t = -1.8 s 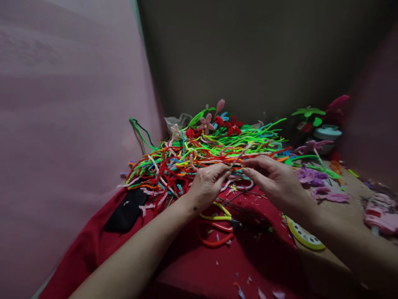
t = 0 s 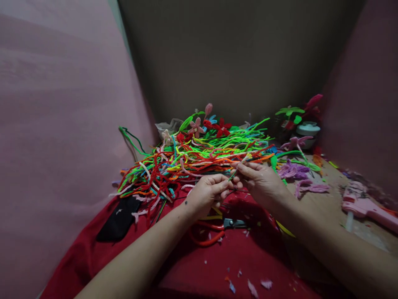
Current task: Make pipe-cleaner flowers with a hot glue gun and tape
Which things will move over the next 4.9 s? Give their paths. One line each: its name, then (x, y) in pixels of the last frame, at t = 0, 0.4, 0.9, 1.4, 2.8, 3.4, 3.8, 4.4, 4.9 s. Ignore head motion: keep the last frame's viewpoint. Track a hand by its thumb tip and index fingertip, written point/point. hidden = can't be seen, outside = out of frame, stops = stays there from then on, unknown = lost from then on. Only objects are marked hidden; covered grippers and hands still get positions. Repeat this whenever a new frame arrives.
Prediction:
green flower stem with yellow stamen tip: (233, 174) (234, 176) (234, 176) (236, 178) (247, 193) (248, 198) stops
left hand: (233, 180)/(237, 185) (234, 181)/(236, 186) (234, 182)/(236, 187) (235, 188)/(235, 195) (257, 172)/(255, 178) (259, 182)/(256, 186) stops
right hand: (237, 166)/(233, 167) (237, 167)/(236, 169) (239, 164)/(239, 167) (247, 157)/(243, 162) (301, 157)/(297, 155) (294, 172)/(278, 164) (293, 173)/(284, 172) (311, 171)/(294, 168) (307, 165)/(298, 166)

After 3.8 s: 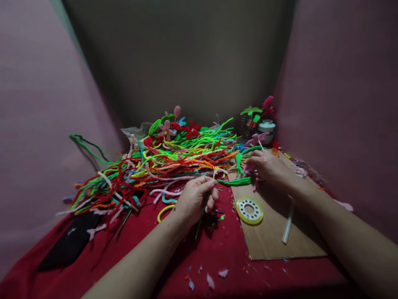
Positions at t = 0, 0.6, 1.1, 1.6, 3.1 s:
green flower stem with yellow stamen tip: (207, 198) (208, 198) (207, 198) (196, 187) (206, 183)
pink hot glue gun: (305, 177) (305, 177) (305, 177) (305, 177) (302, 187)
left hand: (217, 180)/(215, 185) (218, 180)/(217, 184) (217, 180)/(216, 184) (206, 171)/(205, 174) (222, 185)/(217, 188)
right hand: (253, 168)/(246, 168) (267, 165)/(255, 163) (263, 159)/(258, 160) (234, 168)/(233, 169) (314, 197)/(311, 180)

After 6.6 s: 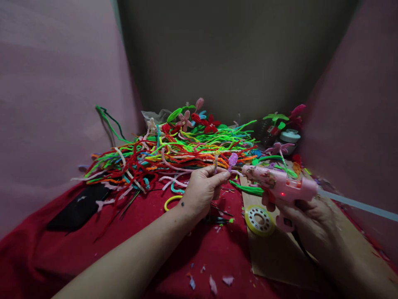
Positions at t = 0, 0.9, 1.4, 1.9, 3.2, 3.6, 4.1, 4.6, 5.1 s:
green flower stem with yellow stamen tip: (215, 173) (215, 173) (216, 173) (216, 173) (210, 172) (212, 173) (213, 173) (218, 176) (223, 172)
purple pipe-cleaner petal: (233, 161) (233, 162) (234, 162) (234, 162) (229, 156) (231, 157) (231, 158) (245, 162) (258, 161)
pink hot glue gun: (285, 186) (287, 189) (287, 190) (287, 193) hidden (329, 209) (326, 212) (344, 221) (344, 221)
left hand: (231, 173)/(229, 177) (232, 174)/(230, 178) (233, 174)/(231, 179) (233, 173)/(232, 179) (228, 167)/(224, 170) (229, 170)/(225, 172) (231, 171)/(228, 174) (238, 175)/(235, 180) (227, 165)/(231, 175)

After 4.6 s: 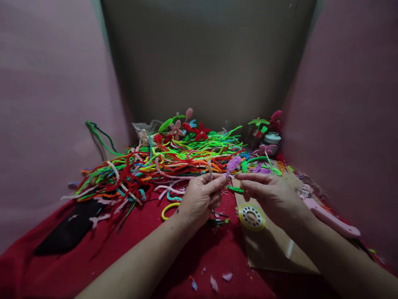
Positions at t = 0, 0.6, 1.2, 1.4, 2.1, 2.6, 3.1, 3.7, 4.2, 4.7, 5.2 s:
green flower stem with yellow stamen tip: (211, 180) (214, 176) (224, 175) (224, 175) (222, 187) (228, 190) (231, 188) (231, 185) (236, 190) (236, 189) (232, 185)
purple pipe-cleaner petal: (233, 165) (244, 163) (241, 167) (240, 168) (239, 170) (241, 170) (239, 168) (240, 167) (242, 178) (241, 178) (246, 170)
left hand: (227, 177)/(226, 182) (218, 170)/(222, 178) (224, 178)/(223, 181) (225, 178)/(223, 181) (229, 182)/(225, 187) (233, 188)/(228, 193) (237, 193)/(232, 193) (234, 188)/(231, 196) (239, 196)/(236, 200) (239, 194)/(240, 191) (235, 191)/(235, 190)
right hand: (241, 184)/(237, 179) (233, 175)/(235, 173) (230, 178)/(232, 177) (229, 178)/(230, 178) (227, 183)/(229, 181) (230, 189)/(231, 185) (235, 193)/(235, 193) (235, 184)/(231, 187) (242, 168)/(242, 176) (240, 166)/(241, 173) (254, 147)/(243, 161)

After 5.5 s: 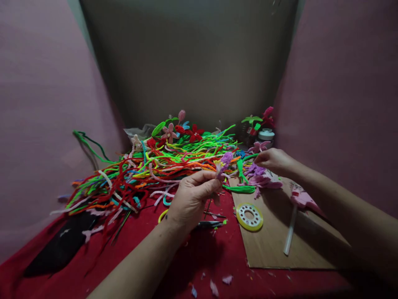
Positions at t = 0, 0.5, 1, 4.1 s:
green flower stem with yellow stamen tip: (217, 179) (217, 181) (213, 183) (195, 168)
purple pipe-cleaner petal: (226, 160) (227, 163) (221, 162) (202, 152)
pink hot glue gun: (303, 198) (303, 198) (303, 198) (242, 170)
left hand: (222, 181)/(222, 182) (222, 183)/(221, 184) (218, 179)/(217, 177) (202, 167)/(200, 169)
right hand: (257, 163)/(255, 166) (264, 168)/(259, 167) unknown

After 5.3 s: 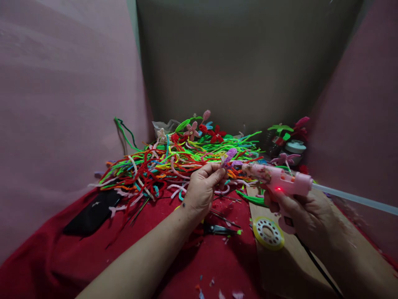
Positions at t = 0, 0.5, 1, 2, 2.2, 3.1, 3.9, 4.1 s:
green flower stem with yellow stamen tip: (221, 169) (221, 170) (221, 170) (221, 170) (220, 169) (223, 170) (237, 184) (236, 184)
purple pipe-cleaner petal: (230, 155) (231, 155) (231, 155) (230, 155) (229, 155) (232, 156) (251, 167) (249, 165)
purple pipe-cleaner petal: (236, 164) (237, 164) (237, 165) (237, 165) (236, 164) (241, 164) (269, 177) (283, 175)
pink hot glue gun: (281, 183) (282, 183) (282, 183) (283, 185) (300, 182) (338, 224) (363, 239) (363, 239)
left hand: (226, 170)/(225, 172) (227, 170)/(226, 173) (226, 170)/(226, 172) (227, 170)/(225, 172) (226, 169)/(224, 171) (233, 171)/(227, 171) (247, 184)/(245, 187) (244, 184)/(244, 183)
right hand: (272, 192)/(269, 204) (272, 191)/(272, 206) (273, 193)/(271, 205) (275, 192)/(262, 173) (281, 189)/(272, 168) (344, 235)/(339, 222) (247, 183)/(248, 184) (255, 184)/(256, 183)

